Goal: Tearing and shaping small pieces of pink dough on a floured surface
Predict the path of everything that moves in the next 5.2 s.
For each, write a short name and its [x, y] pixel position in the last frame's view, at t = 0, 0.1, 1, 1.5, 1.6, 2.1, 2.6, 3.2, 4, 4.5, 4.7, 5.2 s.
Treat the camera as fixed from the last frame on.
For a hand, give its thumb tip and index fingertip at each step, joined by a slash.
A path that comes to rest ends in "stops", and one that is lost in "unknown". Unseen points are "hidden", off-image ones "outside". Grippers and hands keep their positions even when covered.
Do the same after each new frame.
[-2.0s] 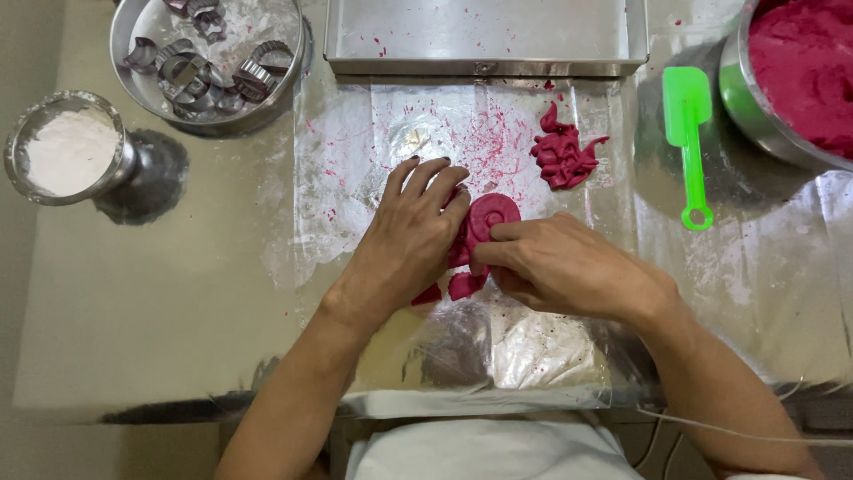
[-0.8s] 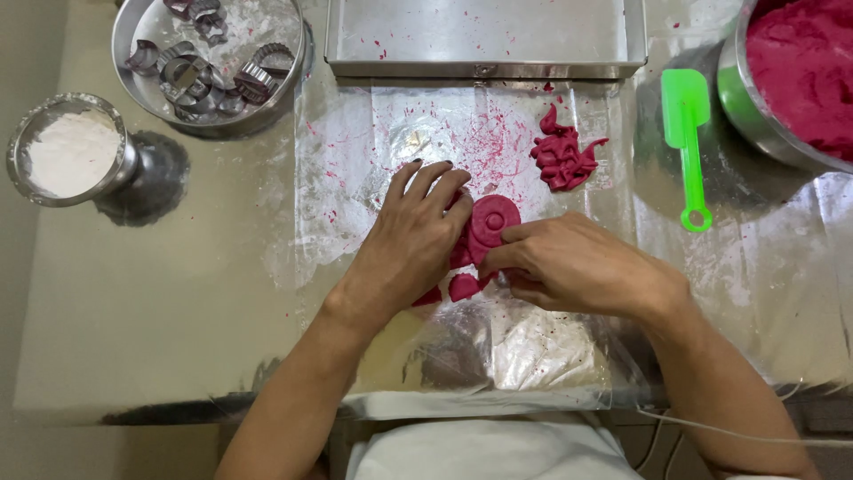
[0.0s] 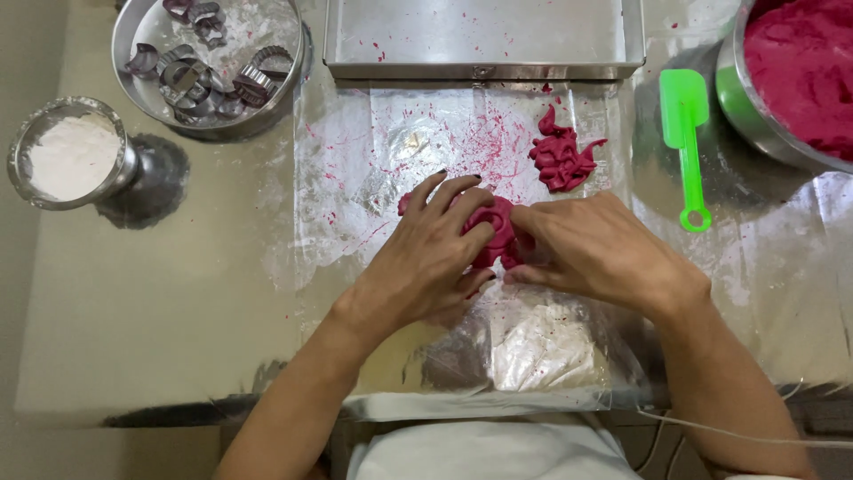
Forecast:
small pink dough trimming: [513, 256] [515, 257] [519, 243] [515, 240] [517, 238] [529, 246] [585, 151] [581, 150] hidden hidden hidden hidden
small pink dough trimming: hidden hidden hidden hidden hidden hidden hidden hidden hidden [471, 220] [470, 224] [481, 204]
left hand: [484, 268]/[486, 238] [485, 267]/[488, 237] [487, 250]/[484, 243] [490, 248]/[484, 243] [489, 249]/[486, 245] [485, 243]/[493, 242] [489, 245]/[484, 249] [479, 244]/[477, 254] [479, 240]/[477, 229] [464, 221]/[458, 217] [459, 219]/[456, 221] [444, 222]/[459, 210]
right hand: [521, 276]/[530, 245] [526, 276]/[537, 242] [526, 256]/[529, 247] [510, 255]/[524, 238] [513, 254]/[527, 240] [520, 275]/[545, 251] [577, 163]/[592, 140] [572, 160]/[583, 147] [524, 195]/[532, 181] [483, 238]/[467, 184] [468, 238]/[456, 179] [482, 207]/[478, 177]

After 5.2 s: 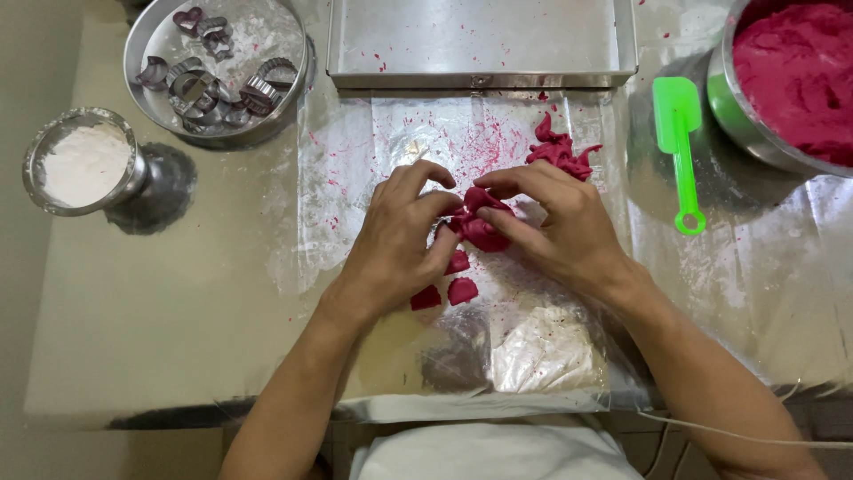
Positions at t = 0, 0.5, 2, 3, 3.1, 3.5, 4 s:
small pink dough trimming: [480, 208] [574, 144] [563, 151] hidden hidden hidden hidden
left hand: [444, 226]/[459, 214] [465, 232]/[459, 221] [465, 225]/[459, 223] [452, 222]/[445, 220] [447, 228]/[446, 231] [446, 228]/[451, 233] [450, 225]/[461, 223]
right hand: [480, 211]/[477, 182] [577, 142]/[576, 135] [560, 156]/[568, 143] [476, 232]/[460, 206] [483, 233]/[471, 214] [486, 233]/[474, 213] [485, 225]/[470, 210]

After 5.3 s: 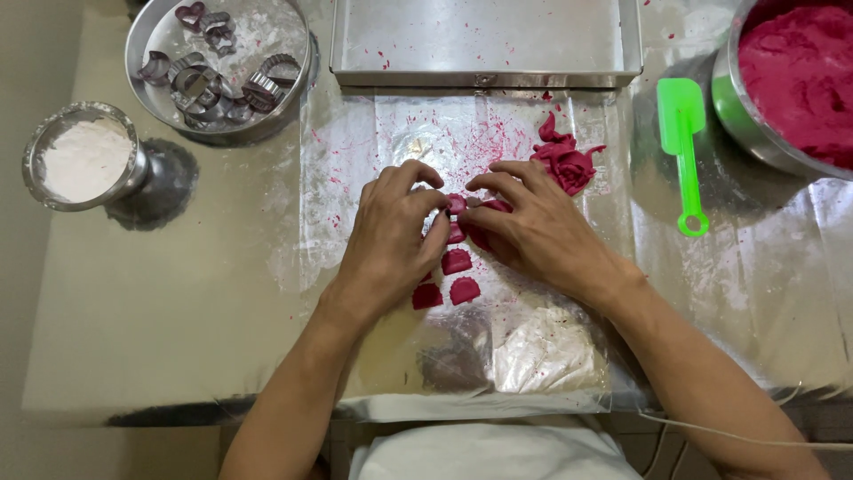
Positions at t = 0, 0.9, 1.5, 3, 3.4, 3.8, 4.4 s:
left hand: [439, 216]/[446, 213] [442, 217]/[446, 215] [461, 203]/[477, 188] [458, 225]/[469, 224] [458, 227]/[460, 232] [436, 231]/[437, 239] [429, 230]/[426, 227]
right hand: [488, 233]/[471, 218] [481, 209]/[477, 209] [491, 192]/[484, 182] [571, 144]/[569, 141] [564, 149]/[568, 145] [567, 153]/[569, 146] [549, 175]/[545, 141]

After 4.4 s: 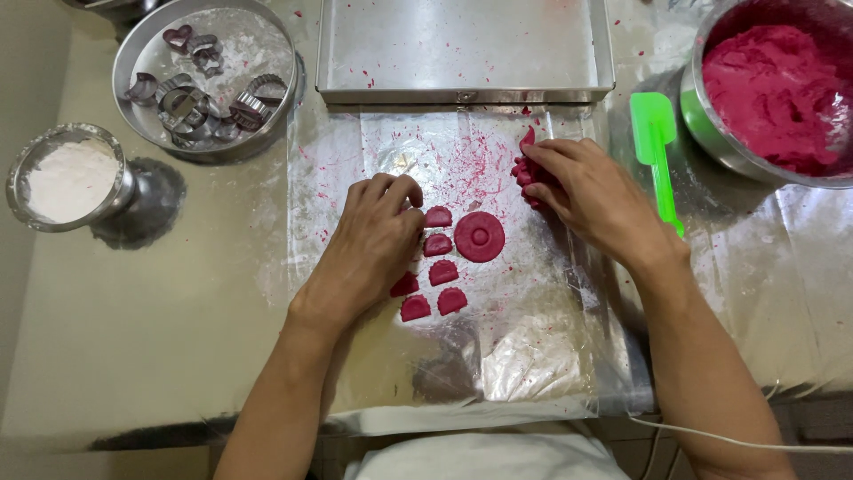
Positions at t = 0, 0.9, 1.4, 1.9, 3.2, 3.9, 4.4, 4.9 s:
lump of pink dough scraps: [530, 179] [534, 170] [530, 170] [525, 159] [476, 217] [473, 218] [467, 223] [466, 226]
left hand: [415, 242]/[412, 240] [436, 226]/[440, 226] [442, 223]/[447, 223] [452, 203]/[455, 199] [443, 204]/[456, 171] [453, 219]/[462, 216] [455, 221]/[462, 225] [442, 216]/[447, 222]
right hand: [529, 187]/[525, 154] [521, 192]/[523, 151] [523, 189]/[524, 162] [549, 147]/[526, 120] [513, 172]/[465, 183] [516, 250]/[459, 198] [510, 257]/[456, 203] [510, 256]/[455, 201]

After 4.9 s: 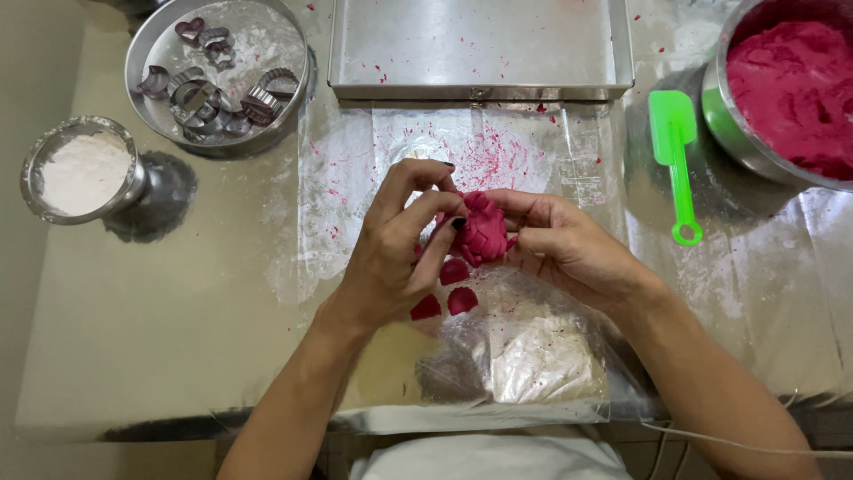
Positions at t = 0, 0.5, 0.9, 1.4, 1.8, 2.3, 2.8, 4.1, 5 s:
lump of pink dough scraps: [482, 228] [478, 224] [502, 203] [498, 199] [488, 206] [463, 226] [423, 203] [403, 222] [424, 230]
left hand: [454, 216]/[459, 222] [424, 187]/[427, 191] [140, 157]/[147, 152] [133, 201]/[120, 152] [175, 177]/[169, 112] [500, 292]/[455, 142] [451, 195]/[456, 178] [382, 157]/[433, 207] [433, 178]/[433, 214]
right hand: [522, 257]/[467, 199] [525, 255]/[470, 197] [534, 227]/[506, 176] [528, 223]/[500, 177] [512, 228]/[488, 181] [479, 252]/[458, 205] [484, 230]/[466, 210] [490, 201]/[494, 197] [459, 238]/[501, 208]

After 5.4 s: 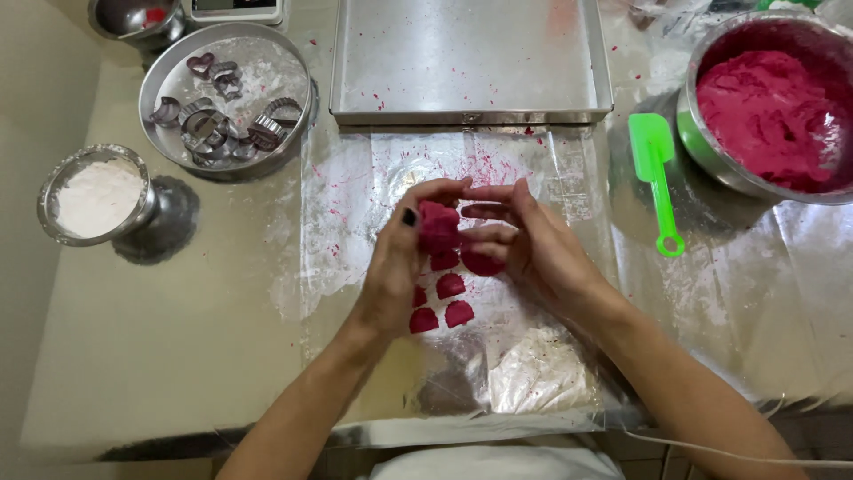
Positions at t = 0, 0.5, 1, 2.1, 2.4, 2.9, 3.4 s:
lump of pink dough scraps: [437, 227] [558, 241] [416, 234] [389, 218] [450, 251] [417, 243] [430, 231]
left hand: [416, 218]/[471, 191] [396, 185]/[435, 173] [400, 185]/[436, 213] [372, 178]/[407, 190] [450, 222]/[481, 218] [442, 215]/[456, 198] [399, 202]/[427, 174]
right hand: [519, 183]/[467, 198] [558, 162]/[560, 245] [471, 240]/[468, 243] [483, 322]/[492, 320] [467, 256]/[476, 251] [463, 252]/[506, 253] [473, 231]/[484, 247]

